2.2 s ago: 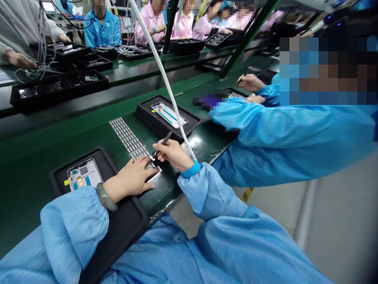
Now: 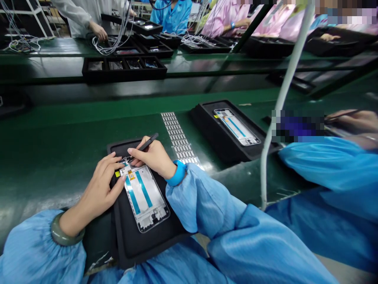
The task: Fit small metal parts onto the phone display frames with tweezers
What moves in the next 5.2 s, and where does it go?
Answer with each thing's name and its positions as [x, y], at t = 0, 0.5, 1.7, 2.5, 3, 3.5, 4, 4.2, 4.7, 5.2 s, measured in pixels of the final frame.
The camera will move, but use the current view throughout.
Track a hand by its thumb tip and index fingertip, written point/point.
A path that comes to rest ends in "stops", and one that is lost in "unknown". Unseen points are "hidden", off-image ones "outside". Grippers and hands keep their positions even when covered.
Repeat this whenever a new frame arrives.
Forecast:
black tweezers: [145, 146] [145, 146] [141, 138] [136, 142] [137, 142] [134, 143] [132, 143] [129, 145] [137, 143] [135, 144]
right hand: [126, 150]/[137, 150] [127, 150]/[137, 152] [125, 145]/[132, 141] [124, 151]/[128, 147] [125, 150]/[128, 147] [125, 151]/[126, 147] [125, 151]/[124, 147] [124, 153]/[122, 150] [125, 151]/[128, 148] [122, 152]/[127, 150]

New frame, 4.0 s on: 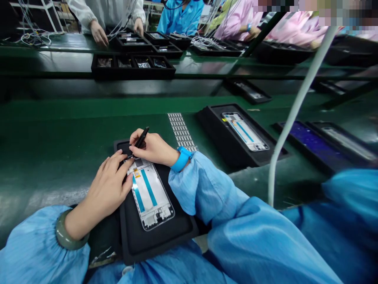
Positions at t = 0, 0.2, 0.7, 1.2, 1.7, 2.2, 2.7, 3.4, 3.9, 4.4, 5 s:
black tweezers: [140, 140] [137, 143] [145, 141] [143, 142] [143, 144] [144, 144] [144, 143] [143, 142] [141, 141] [141, 142] [152, 131]
right hand: [132, 148]/[132, 144] [131, 150]/[130, 147] [133, 149]/[136, 146] [130, 149]/[134, 148] [131, 150]/[134, 148] [131, 150]/[136, 149] [131, 150]/[136, 149] [130, 150]/[134, 148] [129, 149]/[132, 147] [131, 148]/[134, 147] [138, 135]/[139, 138]

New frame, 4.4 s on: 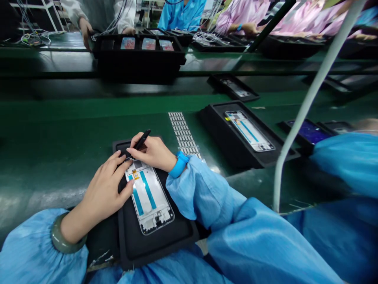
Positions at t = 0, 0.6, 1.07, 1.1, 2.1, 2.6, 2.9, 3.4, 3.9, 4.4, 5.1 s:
black tweezers: [139, 143] [151, 132] [149, 132] [150, 126] [218, 134] [237, 170] [232, 168] [230, 169] [228, 167] [230, 168] [211, 149]
black tray with phone display frame: [152, 199] [152, 199] [151, 188] [150, 184] [89, 93] stops
left hand: [132, 180]/[133, 162] [131, 178]/[133, 162] [122, 168]/[121, 151] [118, 164]/[115, 147] [123, 173]/[126, 155] [202, 204]/[206, 182] [206, 198]/[210, 185] [208, 198]/[211, 186] [207, 200]/[211, 186] [207, 201]/[212, 184] [187, 165]/[178, 170]
right hand: [130, 149]/[132, 148] [136, 136]/[138, 138] [146, 132]/[148, 130] [147, 128]/[150, 127] [202, 133]/[206, 138] [220, 167]/[226, 170] [215, 167]/[220, 169] [215, 166]/[220, 169] [214, 168]/[219, 169] [214, 167]/[219, 168] [197, 149]/[197, 149]

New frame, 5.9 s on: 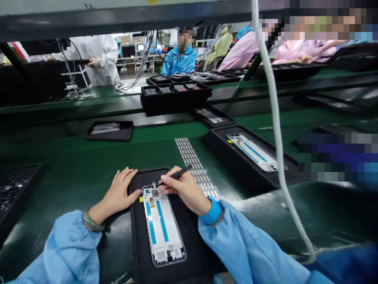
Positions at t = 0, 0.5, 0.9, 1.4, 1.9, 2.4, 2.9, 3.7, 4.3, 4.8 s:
black tweezers: [175, 175] [159, 177] [160, 177] [163, 174] [162, 179] [160, 180] [160, 181] [157, 170] [156, 176] [155, 178]
small metal part: [154, 185] [142, 186] [143, 184] [146, 182] [145, 187] [144, 188] [145, 188] hidden hidden hidden
left hand: [138, 190]/[137, 171] [134, 195]/[134, 175] [143, 208]/[142, 188] [141, 205]/[142, 193] [141, 206]/[143, 197] [141, 207]/[142, 198] [141, 207]/[144, 195] [143, 204]/[147, 193] stops
right hand: [162, 176]/[167, 177] [148, 178]/[151, 175] [150, 176]/[151, 173] [151, 173]/[153, 173] [147, 180]/[152, 183] [146, 181]/[151, 184] [146, 181]/[151, 185] [146, 171]/[149, 169] [147, 180]/[145, 175] [147, 181]/[144, 176]

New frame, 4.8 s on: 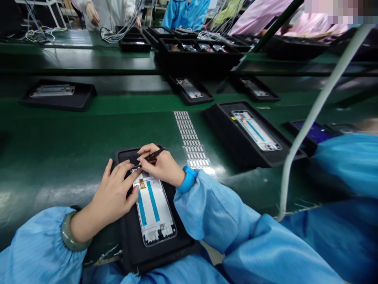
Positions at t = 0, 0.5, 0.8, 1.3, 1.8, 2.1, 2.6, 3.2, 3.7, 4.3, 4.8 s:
left hand: [135, 184]/[141, 171] [134, 184]/[140, 171] [134, 185]/[140, 170] [133, 185]/[140, 171] [137, 190]/[140, 171] [138, 190]/[141, 171] [138, 191]/[140, 172] [136, 181]/[136, 166] [135, 168]/[135, 166] [136, 167]/[135, 167] [139, 173]/[136, 164]

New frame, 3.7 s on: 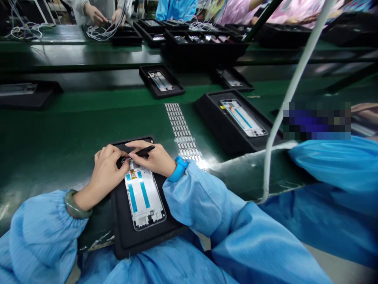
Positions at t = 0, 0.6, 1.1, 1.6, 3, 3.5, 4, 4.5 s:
black tweezers: [142, 151] [143, 149] [144, 146] [145, 144] [231, 129] [218, 147] [219, 144] [219, 134]
black tray with phone display frame: [145, 194] [145, 194] [145, 194] [145, 194] [81, 122] [61, 78] stops
black tray with phone display frame: [161, 81] [161, 81] [161, 81] [161, 81] [161, 81] [161, 81] [157, 61] [153, 65]
left hand: [127, 159]/[126, 157] [127, 158]/[126, 158] [130, 163]/[127, 156] [131, 164]/[128, 156] [102, 132]/[102, 127] [112, 94]/[104, 80] [142, 100]/[146, 96] [140, 96]/[141, 92]
right hand: [132, 155]/[125, 144] [133, 153]/[127, 144] [133, 149]/[129, 143] [134, 149]/[129, 140] [212, 120]/[211, 119] [192, 145]/[192, 138] [193, 145]/[190, 139] [196, 134]/[197, 131]

